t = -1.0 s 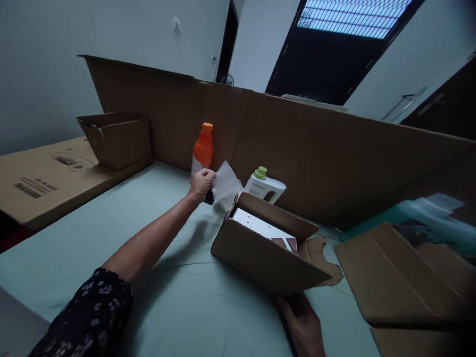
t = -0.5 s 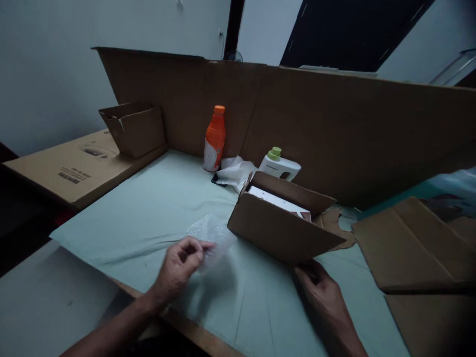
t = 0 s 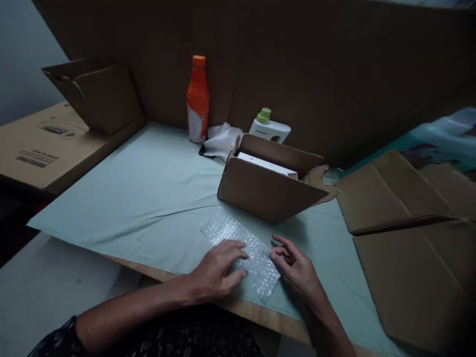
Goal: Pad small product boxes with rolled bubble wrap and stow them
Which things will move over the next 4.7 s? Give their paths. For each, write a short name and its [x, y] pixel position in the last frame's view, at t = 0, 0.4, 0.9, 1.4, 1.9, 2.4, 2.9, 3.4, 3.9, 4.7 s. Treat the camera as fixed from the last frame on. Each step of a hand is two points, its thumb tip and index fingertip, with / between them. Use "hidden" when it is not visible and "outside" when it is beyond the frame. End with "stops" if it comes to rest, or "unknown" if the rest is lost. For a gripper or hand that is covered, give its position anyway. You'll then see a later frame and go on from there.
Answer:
small bubble wrap sheet: [242, 252] [247, 232] [247, 232] [247, 232] [247, 232] [247, 232] [247, 232] hidden hidden hidden
long bubble wrap sheet: [221, 143] [221, 143] [229, 145] [175, 213] [237, 295] [224, 246] [309, 233] [247, 261] [244, 255] [237, 244]
left hand: [243, 271]/[249, 259] [214, 206]/[219, 204] [231, 136]/[230, 130] [167, 200]/[171, 198] [204, 264]/[220, 270] [204, 214]/[204, 209] [247, 216]/[247, 218] [207, 237]/[207, 240] [206, 230]/[206, 231] [206, 215]/[206, 199]
right hand: [269, 250]/[269, 237] [281, 234]/[278, 227] [270, 238]/[267, 231] [271, 242]/[269, 230] [257, 283]/[258, 284] [274, 240]/[278, 235] unknown

